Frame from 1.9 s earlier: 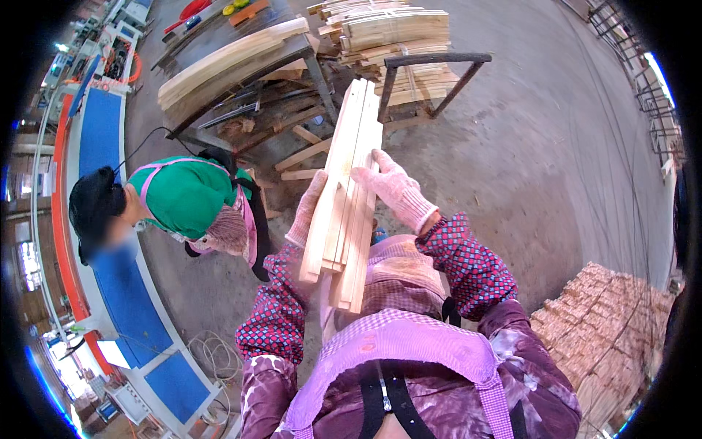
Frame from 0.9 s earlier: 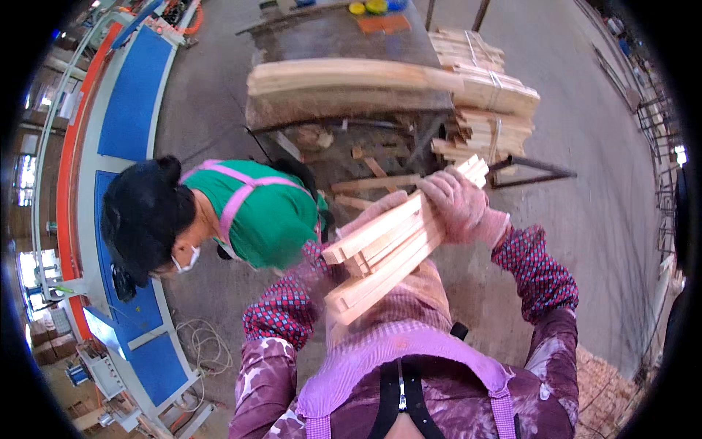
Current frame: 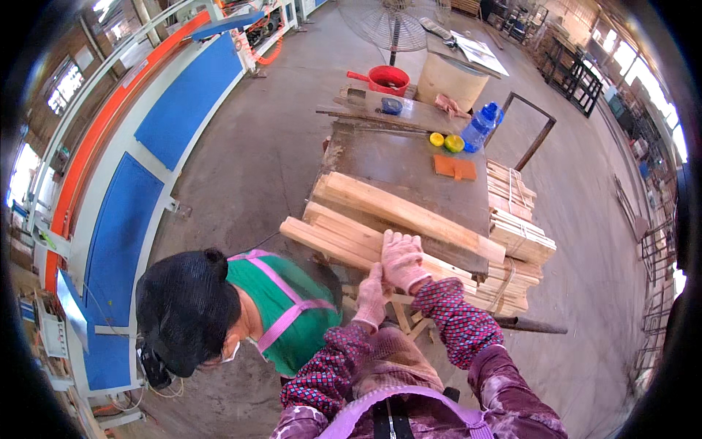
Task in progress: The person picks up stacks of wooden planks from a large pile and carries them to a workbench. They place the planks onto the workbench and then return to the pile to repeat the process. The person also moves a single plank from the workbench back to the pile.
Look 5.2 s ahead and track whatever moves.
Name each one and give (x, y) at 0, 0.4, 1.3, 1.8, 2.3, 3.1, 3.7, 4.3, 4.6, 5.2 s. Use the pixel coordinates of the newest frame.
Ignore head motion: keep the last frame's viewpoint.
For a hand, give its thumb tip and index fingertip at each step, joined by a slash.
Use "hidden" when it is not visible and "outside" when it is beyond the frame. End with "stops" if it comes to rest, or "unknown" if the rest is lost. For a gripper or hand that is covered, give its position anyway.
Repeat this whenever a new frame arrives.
bundle of short wooden planks: (371, 250) (355, 241) (367, 252) (373, 252) stops
small stack of short wooden planks: (415, 215) (415, 215) (387, 212) (387, 207) (389, 202) (391, 195) (395, 186) (394, 172) stops
left hand: (375, 263)/(385, 269) (371, 253)/(378, 260) (391, 247)/(388, 256) stops
right hand: (384, 256)/(391, 240) (379, 258)/(383, 222) (403, 238)/(407, 199) (402, 227)/(405, 196) (404, 224)/(409, 201) (410, 214)/(406, 194) (405, 214)/(400, 183) (405, 198)/(402, 172) (403, 238)/(398, 212) (414, 240)/(408, 217)

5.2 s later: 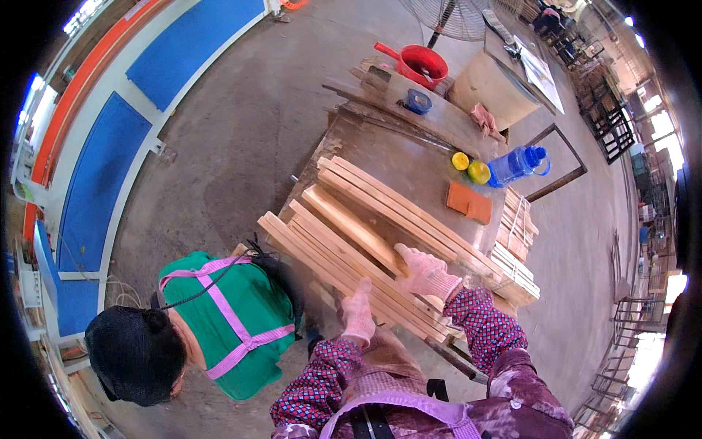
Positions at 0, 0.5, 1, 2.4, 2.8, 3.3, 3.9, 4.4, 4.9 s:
bundle of short wooden planks: (351, 274) (349, 273) (345, 270) (350, 269) (360, 261) (366, 261) (366, 239) (383, 188) (364, 176)
small stack of short wooden planks: (408, 216) (408, 216) (408, 216) (408, 216) (405, 222) (405, 233) (398, 208) (409, 163) (382, 147)
single short wooden plank: (375, 244) (412, 209) (494, 251) (391, 239) (391, 239) hidden hidden hidden hidden
left hand: (368, 280)/(363, 284) (366, 278)/(366, 283) (366, 277)/(363, 282) (365, 287)/(358, 300) (374, 276)/(372, 292) (375, 284)/(374, 293) (354, 277)/(351, 266) (379, 197)/(383, 213) (392, 334)/(396, 319)
right hand: (398, 278)/(399, 246) (440, 270)/(437, 237) (509, 250)/(494, 226) (409, 231)/(420, 212) (398, 244)/(415, 220) (380, 248)/(402, 228) (342, 192)/(364, 183) (363, 147)/(384, 135) (372, 142)/(382, 128)

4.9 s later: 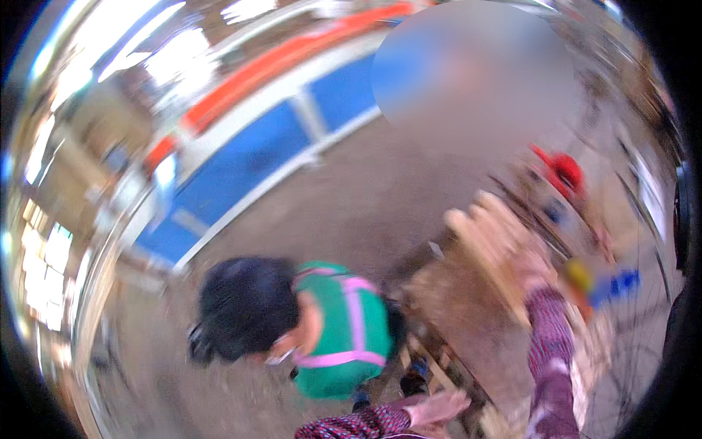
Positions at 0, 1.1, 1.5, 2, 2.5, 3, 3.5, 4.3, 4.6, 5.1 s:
left hand: (451, 406)/(462, 395) outside outside outside outside outside outside outside outside outside
right hand: (512, 237)/(522, 228) (295, 404)/(302, 399) (262, 400)/(265, 396) (220, 410)/(223, 406) (204, 436)/(208, 433) outside/(190, 438) outside outside/(150, 438) outside (139, 438)/(143, 437)

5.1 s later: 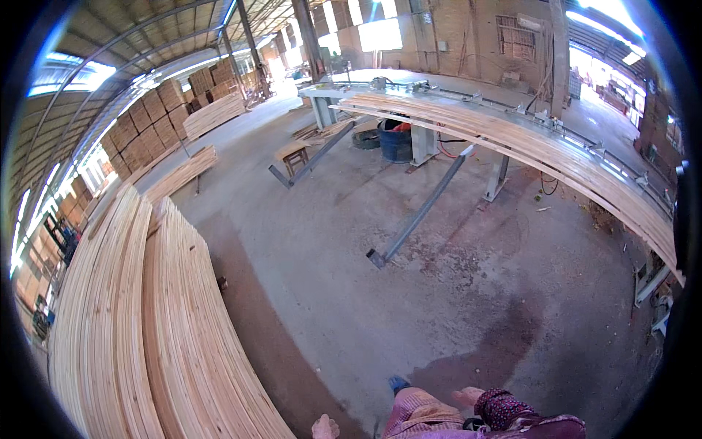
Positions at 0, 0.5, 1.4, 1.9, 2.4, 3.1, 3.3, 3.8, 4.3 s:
left hand: (328, 416)/(335, 423) (311, 384)/(319, 390) (258, 266)/(259, 270) (254, 237)/(257, 241) (268, 180)/(269, 183) (329, 148)/(330, 150) (345, 124)/(349, 125) (366, 121)/(371, 119) (372, 112)/(376, 111)
right hand: (451, 394)/(459, 398) (367, 309)/(377, 312) (306, 198)/(311, 200) (283, 182)/(286, 187) (292, 177)/(296, 186) (346, 126)/(353, 128) (359, 122)/(368, 122) (373, 121)/(382, 118) (395, 116)/(404, 112)

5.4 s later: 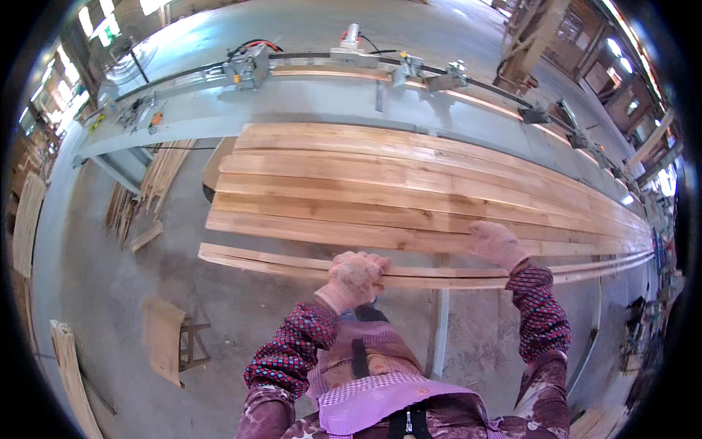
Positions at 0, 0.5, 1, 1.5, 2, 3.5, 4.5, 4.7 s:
bunch of long wooden planks: (411, 278) (431, 274) (434, 268) (421, 262) (418, 261) (408, 254) (420, 250) (420, 251)
long wooden plank: (411, 240) (436, 259) hidden hidden hidden hidden hidden hidden
long wooden plank: (411, 221) (411, 221) (437, 228) (424, 248) hidden hidden hidden hidden
long wooden plank: (411, 201) (411, 201) (411, 201) (428, 208) (425, 240) hidden hidden hidden
left hand: (382, 289)/(382, 271) (389, 280)/(395, 237) (389, 283)/(387, 244) (389, 280)/(381, 242) (391, 279)/(384, 225) (390, 277)/(389, 224) (392, 278)/(391, 227) (395, 273)/(395, 226)
right hand: (471, 244)/(475, 233) (480, 261)/(474, 257) (470, 232)/(470, 224) (465, 225)/(468, 214) (477, 247)/(470, 238) (474, 232)/(475, 228) (471, 231)/(479, 228) (471, 226)/(479, 223)

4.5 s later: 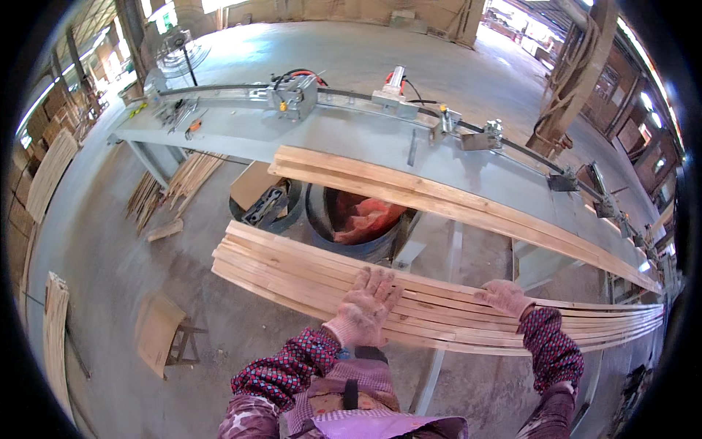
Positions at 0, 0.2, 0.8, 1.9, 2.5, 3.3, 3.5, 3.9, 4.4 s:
bunch of long wooden planks: (422, 311) (422, 312) (443, 314) (446, 314) (437, 312) (434, 313) (435, 315) (438, 313) (438, 311)
long wooden plank: hidden hidden (491, 223) (491, 223) (491, 223) (491, 223) (491, 223) (454, 249) (468, 270)
left hand: (387, 336)/(396, 287) (391, 331)/(400, 287) (386, 339)/(396, 323) (403, 347)/(409, 297) (414, 347)/(412, 298) (414, 345)/(414, 294) (413, 344)/(412, 295) (415, 345)/(416, 297) (414, 347)/(419, 298)
right hand: (475, 300)/(485, 297) (476, 294)/(486, 291) (470, 288)/(482, 293) (468, 289)/(480, 292) (470, 289)/(481, 291) (470, 290)/(479, 290) (471, 286)/(477, 285) (474, 266)/(479, 254) (471, 238)/(483, 236)

